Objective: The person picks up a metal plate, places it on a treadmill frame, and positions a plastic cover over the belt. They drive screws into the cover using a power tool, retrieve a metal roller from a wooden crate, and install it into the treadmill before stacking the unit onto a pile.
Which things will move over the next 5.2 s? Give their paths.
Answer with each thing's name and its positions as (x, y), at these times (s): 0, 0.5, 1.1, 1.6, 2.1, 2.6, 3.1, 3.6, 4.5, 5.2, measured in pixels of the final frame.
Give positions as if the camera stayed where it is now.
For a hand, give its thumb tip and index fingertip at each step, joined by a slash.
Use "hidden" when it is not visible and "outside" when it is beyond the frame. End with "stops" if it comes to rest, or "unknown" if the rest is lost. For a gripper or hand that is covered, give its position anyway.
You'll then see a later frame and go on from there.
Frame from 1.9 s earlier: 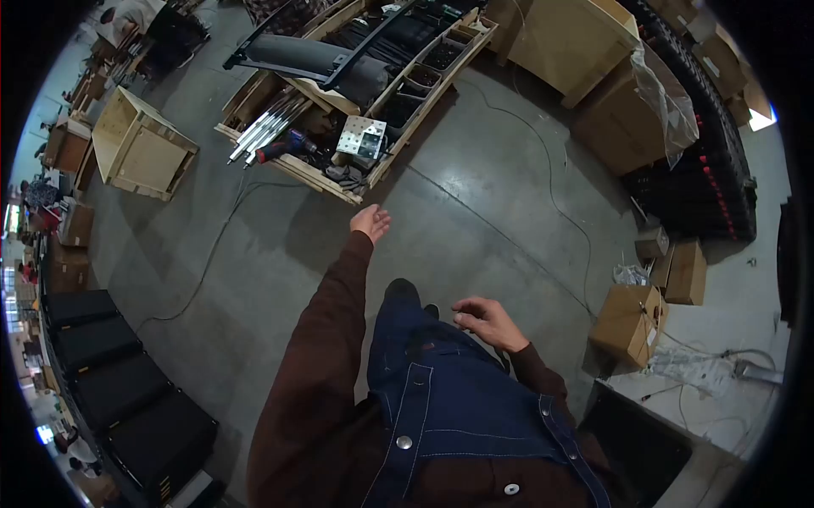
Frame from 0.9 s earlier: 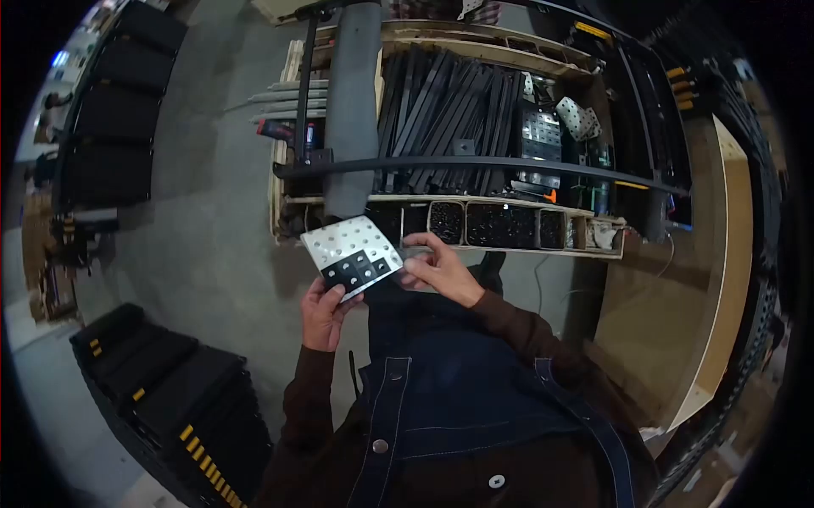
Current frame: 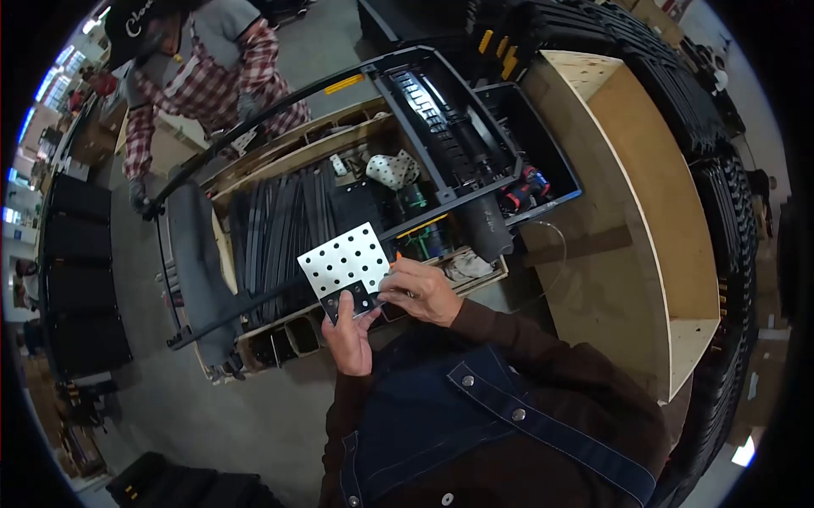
white perforated sheet with black square pads: (346, 271) (380, 271) (332, 299) (254, 368) (234, 383) (206, 386) (225, 411) (226, 359) (237, 360) (237, 360)
left hand: (345, 295)/(347, 285) (370, 299)/(371, 289) (355, 319)/(351, 306) (283, 377)/(274, 368) (258, 394)/(253, 384) (223, 397)/(224, 388) (231, 422)/(237, 416) (226, 368)/(231, 362) (316, 431)/(322, 431) (289, 373)/(292, 368)
right hand: (385, 297)/(387, 288) (446, 189)/(451, 188) (362, 291)/(362, 279) (248, 295)/(253, 292) (241, 294)/(244, 286) (230, 395)/(223, 390) (182, 329)/(187, 327) (182, 333)/(178, 320) (268, 316)/(281, 301) (393, 381)/(389, 365)

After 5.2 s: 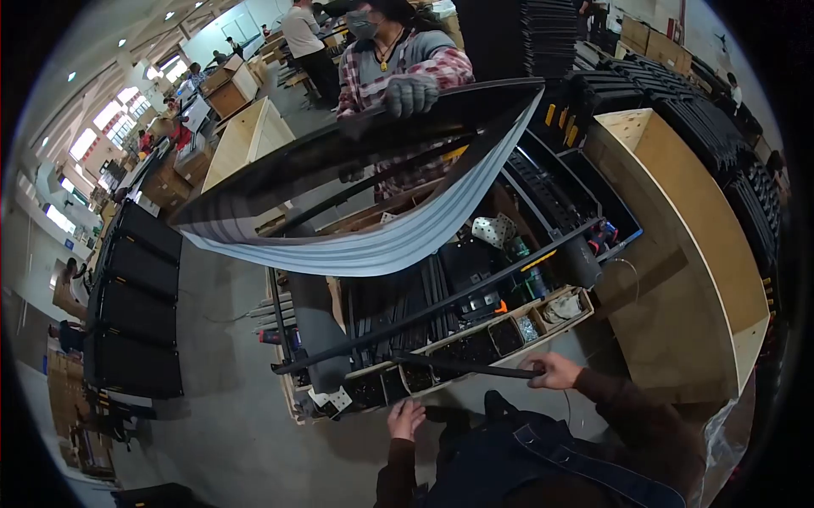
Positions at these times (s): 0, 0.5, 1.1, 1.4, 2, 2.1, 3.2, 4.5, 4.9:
long black strip: (468, 367) (467, 238) (451, 241) (453, 241) hidden hidden hidden hidden hidden
black treadmill deck with UREVO belt: (369, 178) (402, 219) (401, 231) (403, 230) (420, 241) (417, 246) (420, 242) (418, 255) (424, 262)
left hand: (409, 402)/(409, 399) (436, 291)/(429, 281) (326, 255)/(335, 246) (305, 237)/(324, 240) (350, 303)/(356, 304) (355, 311)/(361, 311) (418, 274)/(416, 251) (274, 354)/(268, 344) (271, 356)/(265, 358)
right hand: (530, 383)/(524, 371) (492, 271)/(487, 250) (458, 250)/(458, 236) (463, 252)/(462, 242) (549, 199)/(551, 206) (546, 204)/(556, 205) (566, 200)/(562, 192) (561, 216)/(558, 207) (566, 223)/(571, 217)

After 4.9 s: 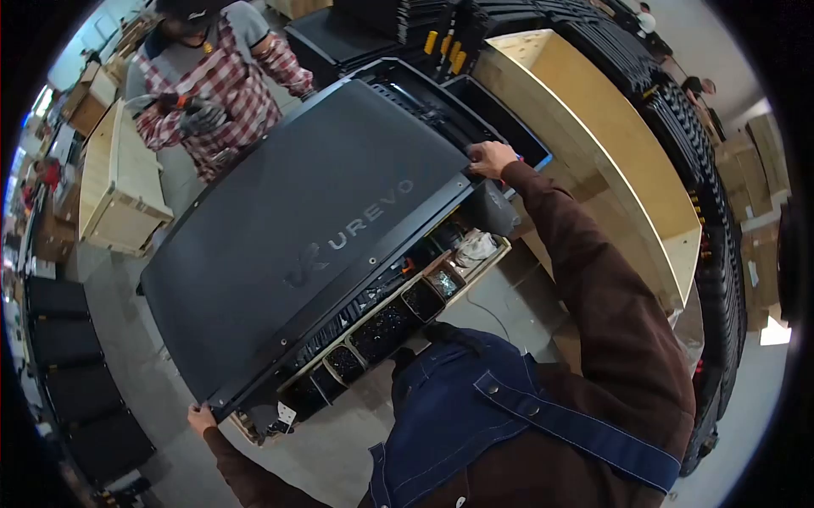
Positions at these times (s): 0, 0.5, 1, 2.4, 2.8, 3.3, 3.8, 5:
black treadmill deck with UREVO belt: (312, 241) (291, 234) stops
orange pneumatic screwdriver: hidden hidden hidden (450, 301) (462, 275) (446, 227) (370, 240) (386, 245)
left hand: (204, 403)/(200, 407) (375, 435)/(385, 443) (404, 413)/(407, 416) (351, 366)/(356, 356) (401, 355)/(402, 343) (386, 287)/(396, 292) (341, 288)/(362, 289) (317, 382)/(311, 385)
right hand: (470, 169)/(474, 161) (516, 246)/(515, 245) (501, 229)/(499, 225) (455, 297)/(440, 264) (465, 258)/(457, 236) (431, 224)/(427, 197) (360, 272)/(340, 248) (383, 318)/(382, 312)

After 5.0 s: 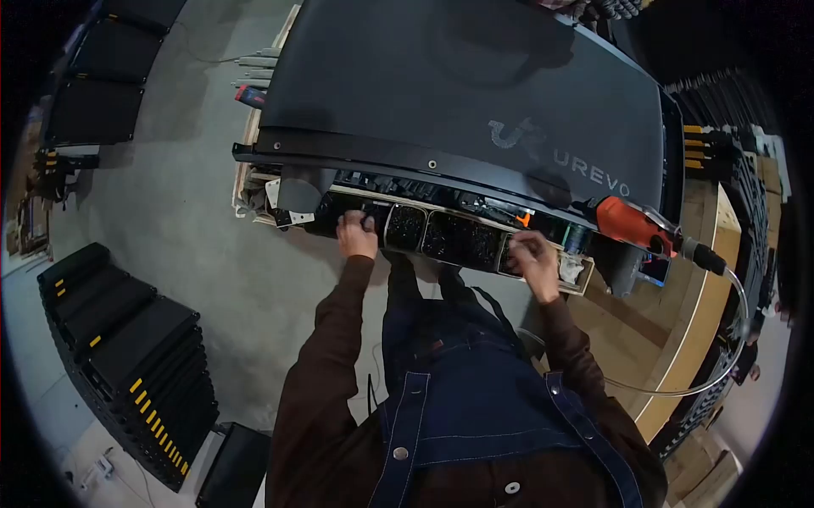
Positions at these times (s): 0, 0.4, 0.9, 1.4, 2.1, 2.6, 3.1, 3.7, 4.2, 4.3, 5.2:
orange pneumatic screwdriver: (632, 225) (632, 225) (632, 225) (632, 225) (632, 225) (640, 206) (639, 206) (639, 209) (631, 209) (628, 222) (656, 256)
silver L-shaped socket wrench: hidden (365, 207) (376, 300) (442, 319) (507, 316) (529, 251) (532, 240) (536, 244) (520, 259) (504, 255) (356, 227)
left hand: (370, 218)/(360, 214) (357, 220)/(352, 204) (363, 257)/(367, 257) (445, 274)/(448, 262) (539, 272)/(529, 273) (544, 203)/(547, 211) (531, 190)/(539, 192) (539, 199)/(538, 191) (532, 221)/(530, 217) (500, 229)/(497, 224) (459, 251)/(453, 226)
right hand: (515, 245)/(515, 240) (404, 238)/(403, 231) (399, 232)/(399, 230) (476, 271)/(470, 265) (569, 267)/(563, 263) (616, 198)/(631, 172) (612, 204)/(625, 178) (610, 206)/(626, 187) (606, 194)/(634, 169) (597, 213)/(625, 176) (656, 253)/(670, 231)

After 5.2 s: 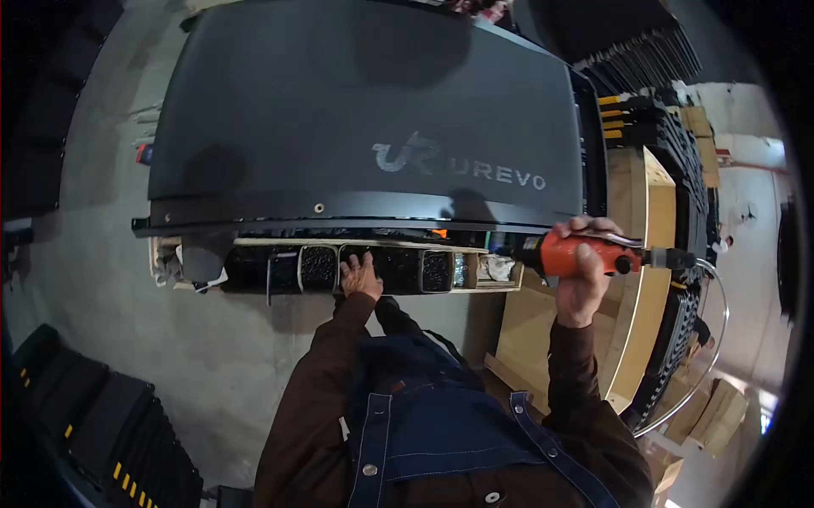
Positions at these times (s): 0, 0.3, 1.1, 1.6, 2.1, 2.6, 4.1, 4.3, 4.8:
orange pneumatic screwdriver: (585, 255) (558, 304) (554, 336) (581, 316) (592, 285) (646, 247) (651, 261) (634, 252) (605, 237)
left hand: (378, 280)/(368, 255) (373, 275)/(372, 260) (372, 263)/(383, 261) (458, 305)/(469, 300) (553, 285)/(552, 276) (571, 220)/(579, 233) (546, 257)/(548, 256) (557, 247)/(558, 246) (534, 239)/(532, 235)
right hand: (585, 252)/(598, 223) (546, 302)/(556, 277) (543, 335)/(558, 307) (592, 307)/(598, 286) (602, 272)/(597, 267) (637, 237)/(649, 226) (653, 255)/(656, 241) (637, 244)/(639, 234) (611, 225)/(610, 220)

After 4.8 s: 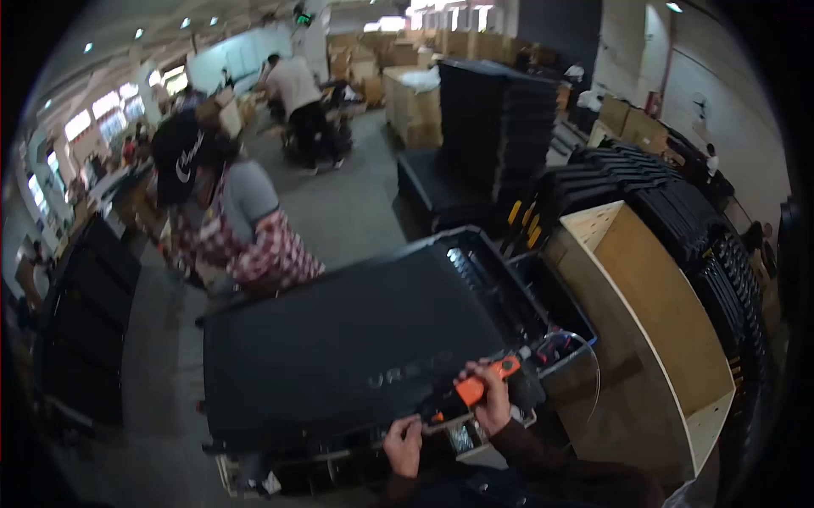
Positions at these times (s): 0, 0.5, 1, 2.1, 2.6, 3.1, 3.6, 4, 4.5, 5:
orange pneumatic screwdriver: (483, 382) (255, 441) (208, 434) (209, 436) (204, 437) (206, 430) (221, 441) (152, 431) (142, 436) (138, 433)
left hand: (417, 423)/(418, 420) (255, 450)/(266, 449) (245, 443)/(250, 452) (261, 487)/(271, 483) (251, 487)/(260, 481) (222, 479)/(232, 475) (207, 471)/(208, 467) (176, 448)/(182, 444) (203, 466)/(207, 470) (209, 482)/(216, 483)
right hand: (480, 369)/(482, 362) (246, 436)/(252, 417) (201, 434)/(203, 416) (205, 444)/(199, 430) (200, 452)/(195, 432) (197, 425)/(198, 407) (212, 427)/(219, 423) (147, 429)/(148, 412) (144, 445)/(137, 432) (136, 439)/(133, 426)

